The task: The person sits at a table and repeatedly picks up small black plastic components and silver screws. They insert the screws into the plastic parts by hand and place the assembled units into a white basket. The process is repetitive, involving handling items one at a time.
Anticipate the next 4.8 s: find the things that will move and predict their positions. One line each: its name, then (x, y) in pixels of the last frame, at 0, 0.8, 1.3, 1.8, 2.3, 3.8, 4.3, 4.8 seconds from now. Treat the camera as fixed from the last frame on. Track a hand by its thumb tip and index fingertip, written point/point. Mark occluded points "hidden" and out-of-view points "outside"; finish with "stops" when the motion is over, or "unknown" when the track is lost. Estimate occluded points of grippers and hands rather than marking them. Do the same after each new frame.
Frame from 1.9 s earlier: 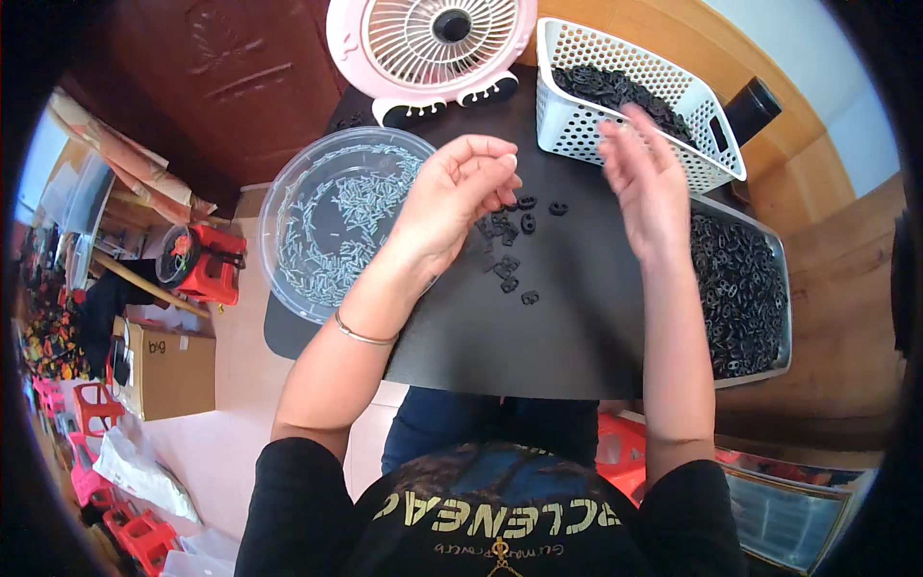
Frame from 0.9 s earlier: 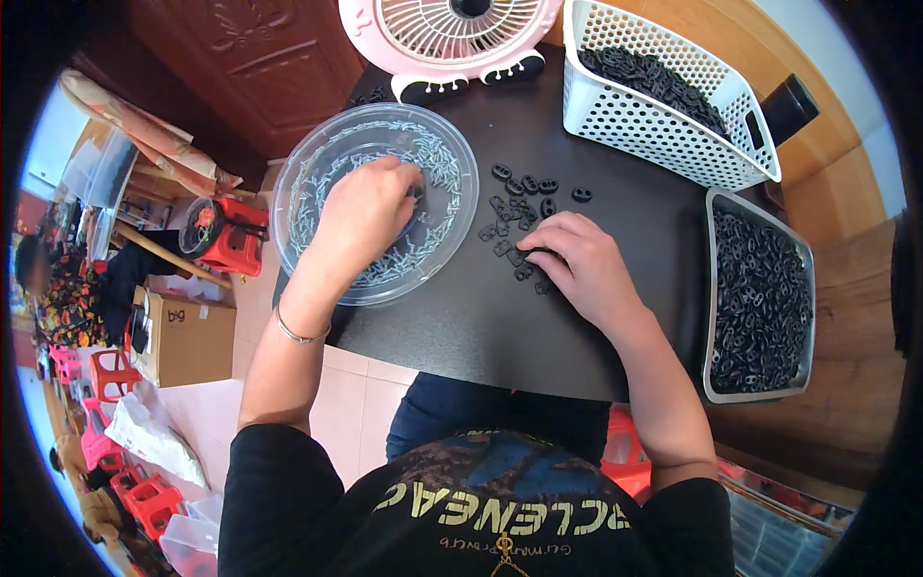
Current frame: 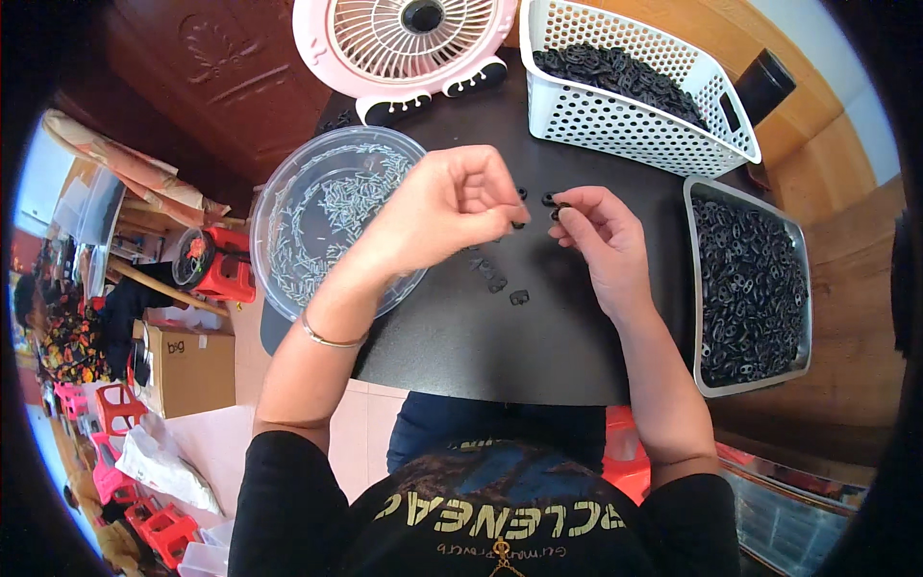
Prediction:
small black plastic insert: (557, 213) (549, 222) (550, 223) (550, 224) (552, 220) (543, 220) (537, 220) (557, 208)
left hand: (509, 216)/(509, 205) (530, 222)/(531, 192) (531, 223)/(531, 189) (535, 229)/(536, 183) (535, 214)/(531, 210) (528, 201)/(531, 221) (525, 201)/(525, 217) (520, 192)/(521, 199)
right hand: (563, 215)/(557, 204) (560, 231)/(554, 209) (560, 231)/(556, 212) (558, 235)/(554, 215) (560, 227)/(558, 210) (555, 229)/(558, 216) (550, 230)/(550, 215) (564, 216)/(557, 195)

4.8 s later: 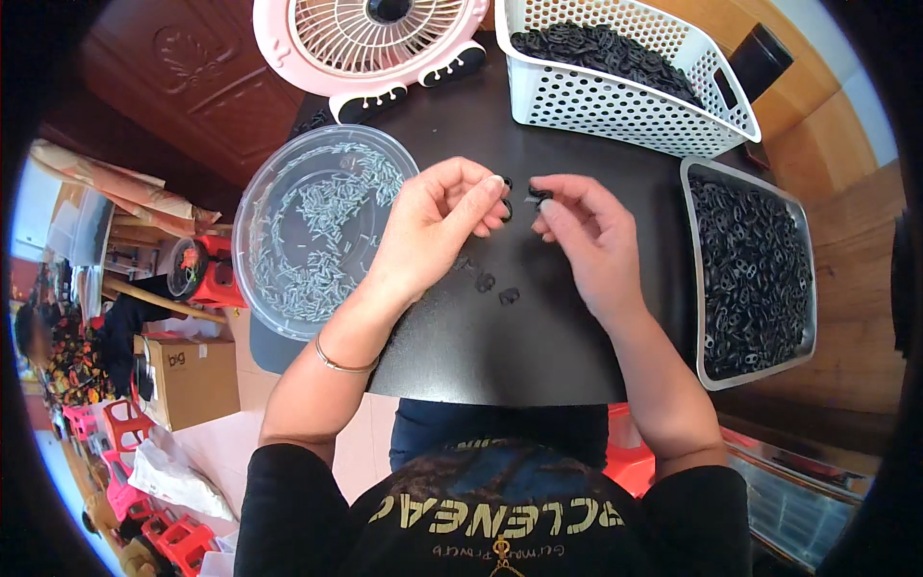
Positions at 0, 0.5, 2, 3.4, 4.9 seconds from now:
black oval plastic housing: (537, 189) hidden (514, 209) (525, 207) (537, 219)
small black plastic insert: (544, 199) (595, 170) (547, 220) (543, 224) (545, 230)
small silver screw: (531, 201) (584, 169) (537, 225) hidden hidden
left hand: (501, 185)/(503, 192) (529, 205)/(538, 180) (501, 208)/(519, 189) (513, 220)/(517, 198) (521, 231)/(520, 215)
right hand: (551, 207)/(543, 185) (598, 176)/(589, 159) (554, 222)/(548, 194) (549, 229)/(552, 213) (550, 233)/(559, 222)

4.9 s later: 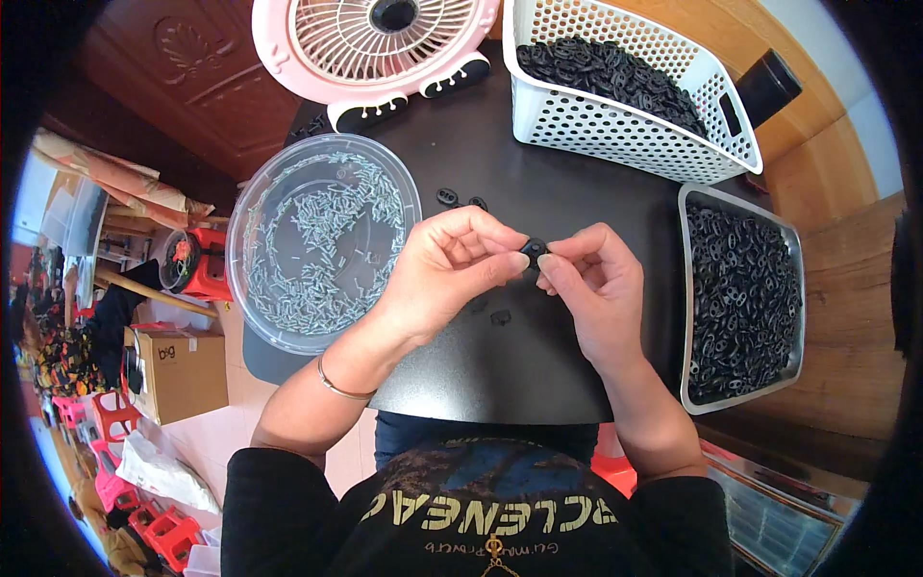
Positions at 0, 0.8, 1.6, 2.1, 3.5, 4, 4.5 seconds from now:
black oval plastic housing: (534, 252) (529, 264) (532, 259) (527, 260) (503, 249) (523, 247) (516, 248)
left hand: (517, 261)/(517, 246) (513, 254)/(515, 219) (514, 255)/(510, 220) unknown
right hand: (545, 264)/(555, 253) (518, 285)/(526, 242) (519, 279)/(526, 241) (518, 282)/(523, 237) (510, 276)/(499, 225) (511, 271)/(521, 229) (521, 269)/(519, 222)

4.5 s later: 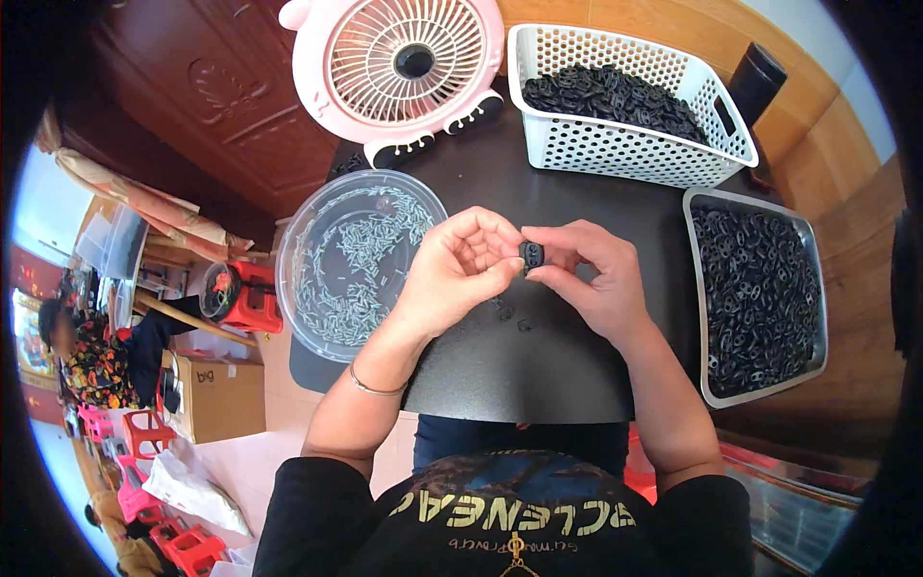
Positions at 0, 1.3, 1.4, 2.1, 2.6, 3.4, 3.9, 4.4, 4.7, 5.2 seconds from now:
left hand: (519, 268)/(516, 240) (517, 265)/(529, 235) (515, 264)/(531, 232) (516, 271)/(534, 242) (523, 259)/(525, 235) (516, 246)/(514, 243) stops
right hand: (537, 275)/(531, 233) (548, 248)/(536, 237) (549, 246)/(536, 235) (545, 248)/(527, 240) (544, 255)/(531, 225) (528, 265)/(541, 232) stops

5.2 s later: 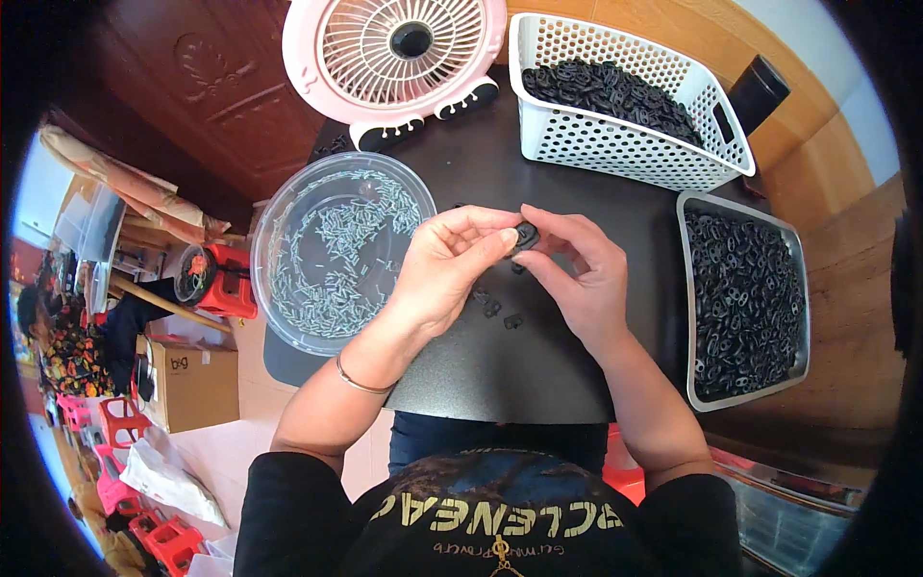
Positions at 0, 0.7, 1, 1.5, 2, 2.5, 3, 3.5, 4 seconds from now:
black oval plastic housing: (524, 237) (521, 266) (520, 261) (515, 266) (509, 255) (515, 256) (511, 256) (516, 255) (519, 255)
left hand: (510, 238)/(515, 222) (509, 260)/(507, 217) (506, 251)/(505, 209) (498, 256)/(501, 213) (494, 241)/(492, 200) stops
right hand: (521, 258)/(528, 215) (517, 284)/(518, 248) (518, 280)/(520, 246) (522, 278)/(519, 250) (512, 276)/(512, 234) stops

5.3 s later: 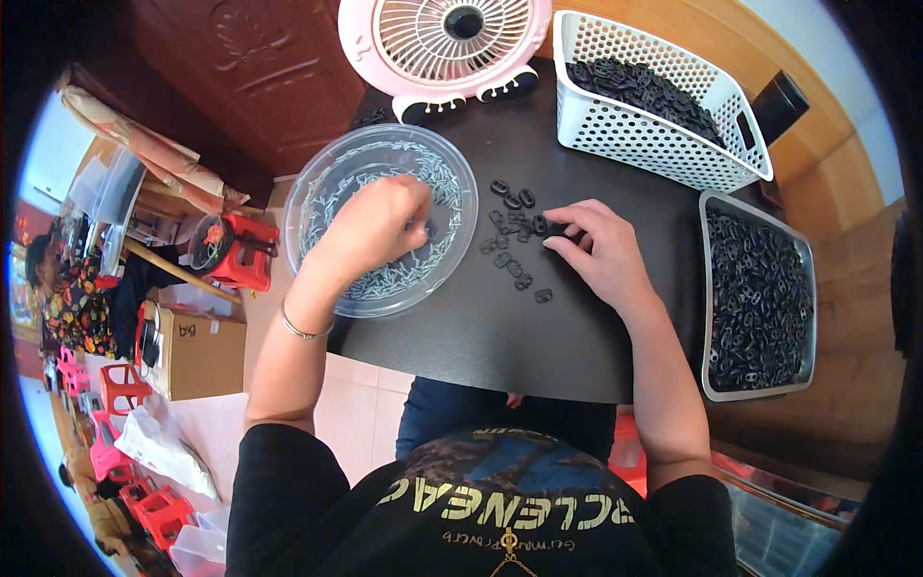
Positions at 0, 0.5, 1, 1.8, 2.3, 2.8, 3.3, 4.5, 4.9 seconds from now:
small black plastic insert: hidden hidden (556, 216) (563, 216) (562, 215) (563, 214) (559, 215) (585, 198) (579, 198)
small silver screw: hidden hidden (548, 205) (552, 211) (553, 212) (556, 213) hidden (574, 195) (569, 196)
left hand: (416, 223)/(415, 216) (554, 221)/(560, 208) (541, 213)/(540, 195) (540, 210)/(537, 188) (542, 214)/(536, 191) (548, 215)/(537, 175) (547, 204)/(546, 212) (552, 258)/(564, 234) (540, 258)/(555, 242)
right hand: (559, 239)/(557, 216) (548, 233)/(543, 221) (571, 221)/(559, 205) (569, 222)/(573, 180) (569, 224)/(576, 191) (569, 221)/(576, 198) (568, 222)/(571, 208) (588, 205)/(582, 186) (586, 205)/(581, 179)

